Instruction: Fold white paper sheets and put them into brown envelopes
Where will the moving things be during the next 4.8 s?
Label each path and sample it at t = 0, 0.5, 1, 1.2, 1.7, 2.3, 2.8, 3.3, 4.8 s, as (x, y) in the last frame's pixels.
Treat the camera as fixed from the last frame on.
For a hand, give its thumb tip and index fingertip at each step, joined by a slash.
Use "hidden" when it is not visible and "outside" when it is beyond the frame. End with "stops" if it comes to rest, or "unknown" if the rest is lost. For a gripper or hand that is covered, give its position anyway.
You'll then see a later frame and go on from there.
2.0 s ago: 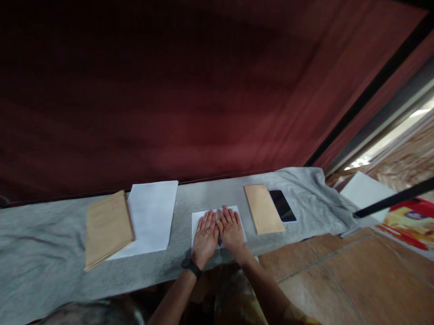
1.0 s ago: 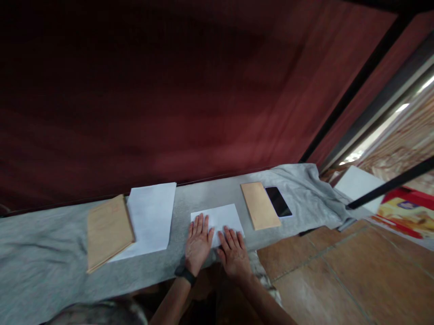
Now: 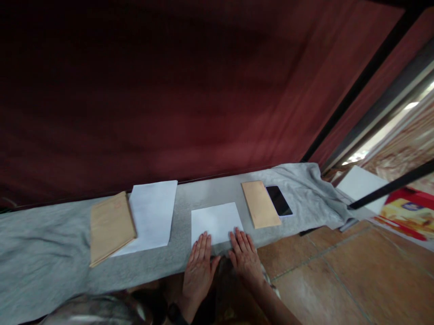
left hand: (216, 257)/(211, 237) (230, 239)/(226, 222) (236, 220)/(237, 208) (237, 219)/(237, 206) (234, 252)/(236, 231) (235, 262)/(235, 242) (231, 254)/(234, 240) (216, 234)/(208, 219) (222, 223)/(218, 210)
right hand: (230, 251)/(231, 234) (232, 252)/(231, 235) (237, 252)/(231, 237) (238, 253)/(232, 237) (242, 251)/(233, 238) (217, 223)/(215, 212) (224, 220)/(223, 209) (224, 220)/(224, 208) (229, 231)/(233, 215)

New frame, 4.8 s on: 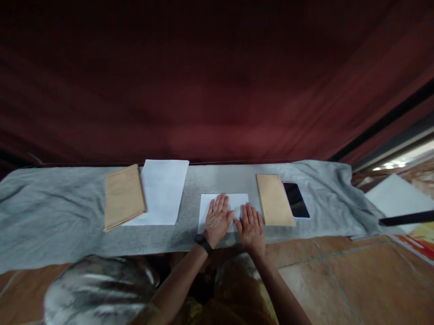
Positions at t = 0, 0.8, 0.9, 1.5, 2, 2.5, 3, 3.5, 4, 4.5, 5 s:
left hand: (231, 213)/(228, 198) (220, 212)/(220, 198) (221, 212)/(219, 198) (221, 212)/(219, 198) (219, 213)/(214, 199) (213, 228)/(208, 212) (235, 224)/(231, 207) (236, 223)/(236, 207) (228, 250)/(232, 232) (207, 228)/(206, 216) (209, 233)/(208, 219)
right hand: (237, 222)/(243, 206) (224, 208)/(227, 196) (227, 208)/(232, 196) (239, 221)/(250, 207) (227, 237)/(234, 219) (236, 240)/(243, 224) (235, 240)/(242, 224) (236, 240)/(242, 224) (234, 238)/(237, 221) (241, 230)/(243, 216) (246, 217)/(248, 215)

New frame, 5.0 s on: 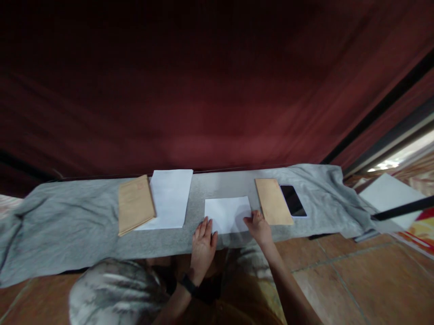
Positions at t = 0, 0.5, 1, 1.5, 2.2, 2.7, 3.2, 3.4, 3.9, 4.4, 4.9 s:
folded white paper sheet: (228, 215) (231, 199) (227, 217) stops
left hand: (214, 233)/(213, 222) (214, 233)/(212, 219) (201, 227)/(203, 217) (244, 222)/(245, 210) (227, 219)/(227, 206) (225, 247)/(228, 227) (225, 247)/(232, 232) (225, 248)/(232, 231) (225, 248)/(230, 233) (219, 244)/(225, 234) (212, 238)/(222, 229)
right hand: (248, 218)/(250, 217) (253, 203)/(251, 203) (246, 238)/(236, 232) (244, 248)/(232, 229) (244, 247)/(232, 231) (243, 246)/(234, 230) (252, 235)/(240, 227) (237, 220)/(231, 209) (231, 211)/(229, 199) (231, 210)/(231, 199) (236, 218)/(233, 206)

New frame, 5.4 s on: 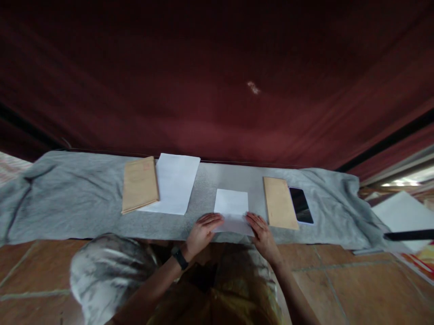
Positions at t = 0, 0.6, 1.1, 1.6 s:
left hand: (210, 231)/(225, 224) (210, 218)/(222, 215) (240, 212)/(243, 201) (232, 208)/(234, 196)

